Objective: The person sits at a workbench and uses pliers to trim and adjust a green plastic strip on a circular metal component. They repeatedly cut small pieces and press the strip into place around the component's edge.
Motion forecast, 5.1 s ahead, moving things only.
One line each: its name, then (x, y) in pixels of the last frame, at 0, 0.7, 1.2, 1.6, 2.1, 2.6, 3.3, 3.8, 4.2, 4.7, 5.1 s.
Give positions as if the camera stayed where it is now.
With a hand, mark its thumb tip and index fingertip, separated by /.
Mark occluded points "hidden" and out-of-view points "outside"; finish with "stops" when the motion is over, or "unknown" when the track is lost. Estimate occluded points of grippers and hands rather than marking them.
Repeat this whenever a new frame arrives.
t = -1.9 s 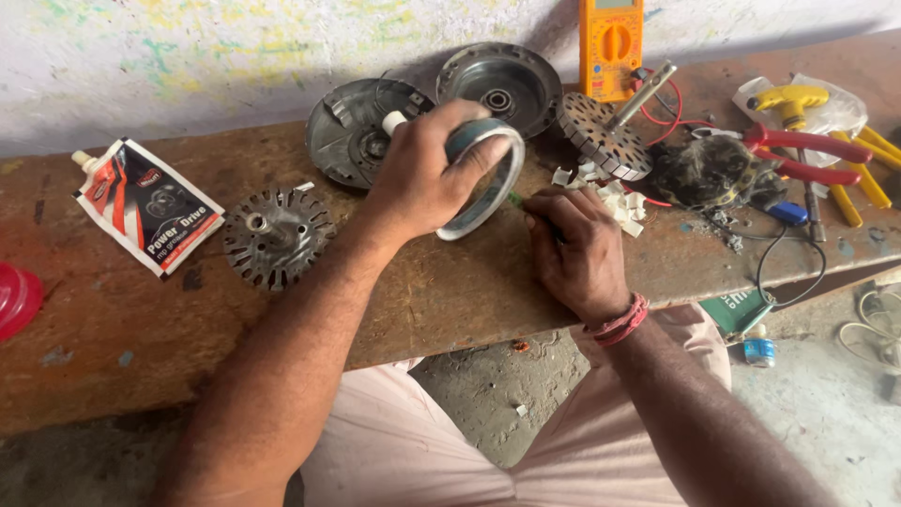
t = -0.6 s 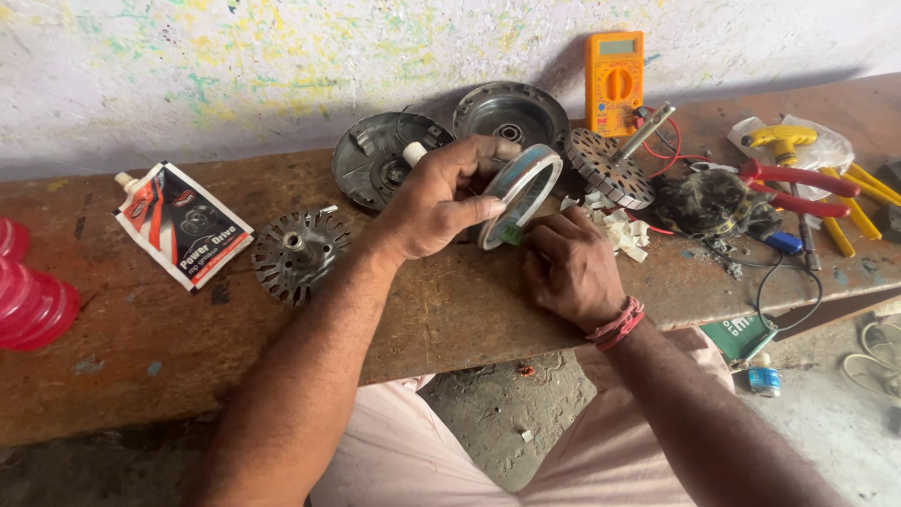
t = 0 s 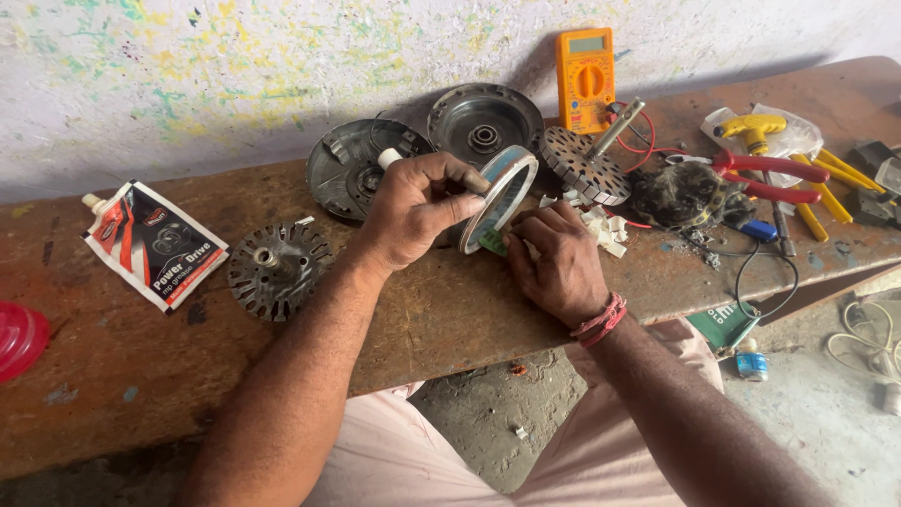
green strip: (494, 242) (513, 258) stops
red-handled cutting pliers: (749, 173) (749, 173) (738, 162) (731, 169) (855, 220) (562, 275) (502, 277) (503, 273) (497, 270) (497, 270) (645, 221)
left hand: (478, 205)/(481, 191) (480, 196)/(477, 189) (481, 190)/(479, 186) (480, 189)/(478, 185) (480, 188)/(476, 185) (474, 188)/(474, 183) (474, 189)/(478, 183) (471, 187)/(474, 180) (470, 186)/(472, 182) (467, 179)/(472, 178) (458, 166)/(464, 164)
right hand: (510, 240)/(515, 237) (535, 235)/(535, 225) (753, 171)/(787, 159) (753, 183)/(759, 183) (852, 226)/(833, 208) (583, 304)/(567, 306) (527, 317)/(489, 288) (523, 293)/(494, 284) (518, 279)/(483, 271) (496, 278)/(486, 298) (624, 259)/(623, 243)

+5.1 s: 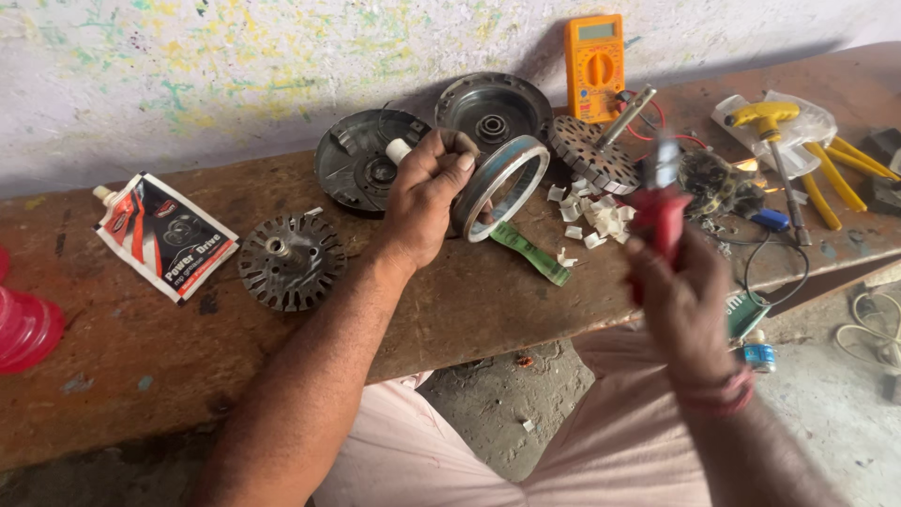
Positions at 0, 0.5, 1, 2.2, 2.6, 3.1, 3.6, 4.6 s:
red-handled cutting pliers: (659, 214) (719, 198) (736, 205) (736, 205) (736, 205) (736, 205) (720, 194) (833, 191)
left hand: (469, 157)/(475, 156) (464, 155)/(467, 152) (472, 161)/(475, 161) (493, 199)/(494, 204) (472, 169)/(476, 193) (483, 188)/(494, 192) (491, 192)/(502, 193) (507, 196)/(500, 208)
right hand: (636, 252)/(636, 236) (679, 189)/(705, 175) (537, 181)/(527, 142) (545, 184)/(532, 145) (516, 251)/(528, 227) (515, 266)/(523, 248) (671, 205)/(707, 190) (863, 151)/(818, 143)

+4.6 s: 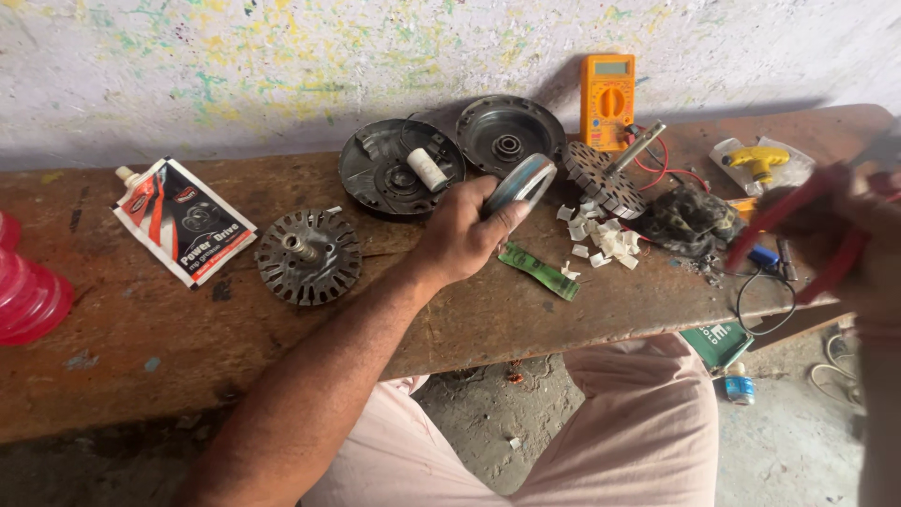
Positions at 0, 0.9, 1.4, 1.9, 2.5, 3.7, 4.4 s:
metal ring with blue band: (520, 190) (514, 192) (515, 193) (517, 202) (516, 204) stops
green strip: (538, 270) (538, 270) (538, 270) (538, 270) (526, 265) (503, 233) hidden
red-handled cutting pliers: (816, 225) (577, 205) (569, 209) (732, 168) (727, 218) stops
left hand: (524, 207)/(514, 219) (519, 208)/(522, 199) (519, 207)/(522, 196) (513, 200)/(517, 190) (500, 185)/(500, 211) (522, 158)/(524, 147) (521, 167)/(525, 156)
right hand: (843, 192)/(804, 181) (582, 236)/(576, 177) (578, 245)/(569, 186) (699, 201)/(742, 158) (525, 285)/(527, 259) (538, 236)/(525, 215) (492, 253)/(479, 239)

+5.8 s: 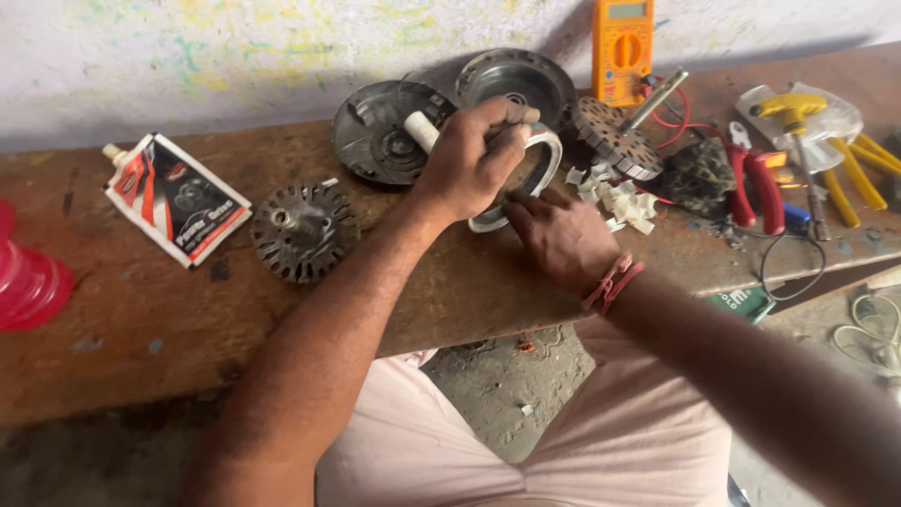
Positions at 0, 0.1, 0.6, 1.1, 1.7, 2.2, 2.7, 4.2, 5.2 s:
right hand: (520, 223)/(505, 200) (528, 211)/(512, 187) (527, 216)/(511, 195) (521, 230)/(502, 212) (540, 216)/(514, 194) (514, 232)/(492, 213) (484, 229)/(477, 222) stops

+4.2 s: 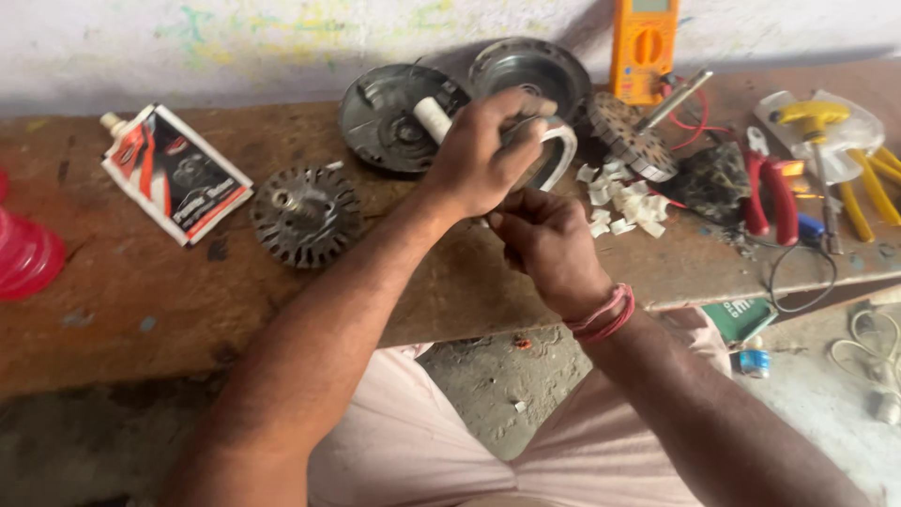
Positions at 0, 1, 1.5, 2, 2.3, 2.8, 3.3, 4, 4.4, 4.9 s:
left hand: (545, 122)/(549, 100) (536, 121)/(541, 105) (532, 123)/(538, 106) (532, 122)/(538, 106) (533, 124)/(538, 107) (535, 123)/(540, 106) (538, 124)/(541, 103) (533, 125)/(538, 104) (531, 119)/(537, 98) (525, 122)/(530, 102)
right hand: (493, 221)/(484, 213) (497, 217)/(486, 210) (496, 218)/(487, 212) (529, 221)/(510, 205) (515, 221)/(502, 208) (519, 207)/(508, 201) (498, 220)/(489, 213) (526, 200)/(509, 188) (532, 204)/(514, 190) (532, 203)/(519, 194)

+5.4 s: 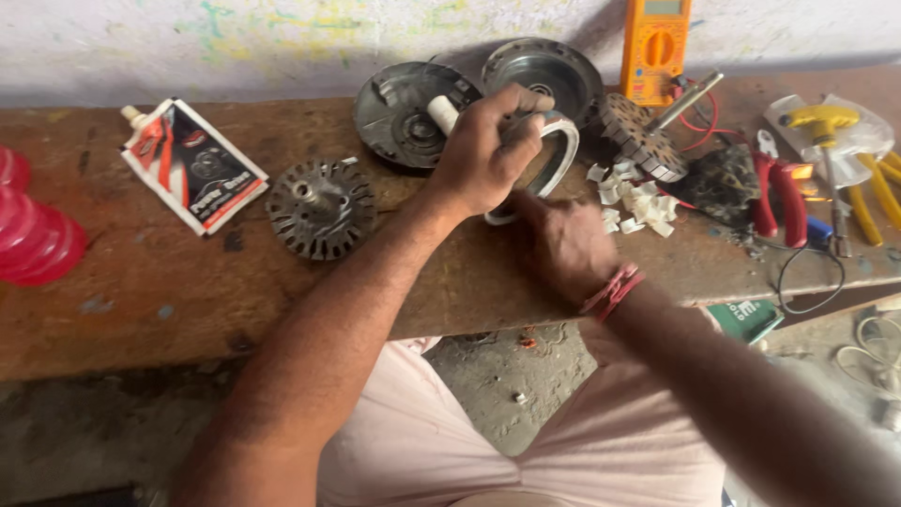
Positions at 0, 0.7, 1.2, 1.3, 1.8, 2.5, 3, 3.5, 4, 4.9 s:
metal ring with blue band: (532, 168) (524, 171) (526, 159) (518, 157) (544, 184) (521, 180) (521, 177) (527, 181) (535, 180) (521, 182)
green strip: hidden (532, 180) (554, 204) (556, 204) (553, 210) hidden hidden hidden hidden (534, 186)
left hand: (532, 129)/(536, 110) (541, 131)/(547, 114) (535, 166)/(514, 127) (525, 153)/(512, 143) (571, 140)/(557, 114) (539, 147)/(534, 123) (552, 146)/(539, 123) (557, 149)/(543, 128) stops
right hand: (529, 221)/(506, 195) (549, 214)/(524, 188) (571, 225)/(565, 211) (574, 226)/(567, 212) (570, 233)/(566, 216) (551, 207)/(535, 172) (509, 222)/(491, 227) (504, 238)/(486, 226) (508, 236)/(496, 237) (567, 204)/(547, 189)

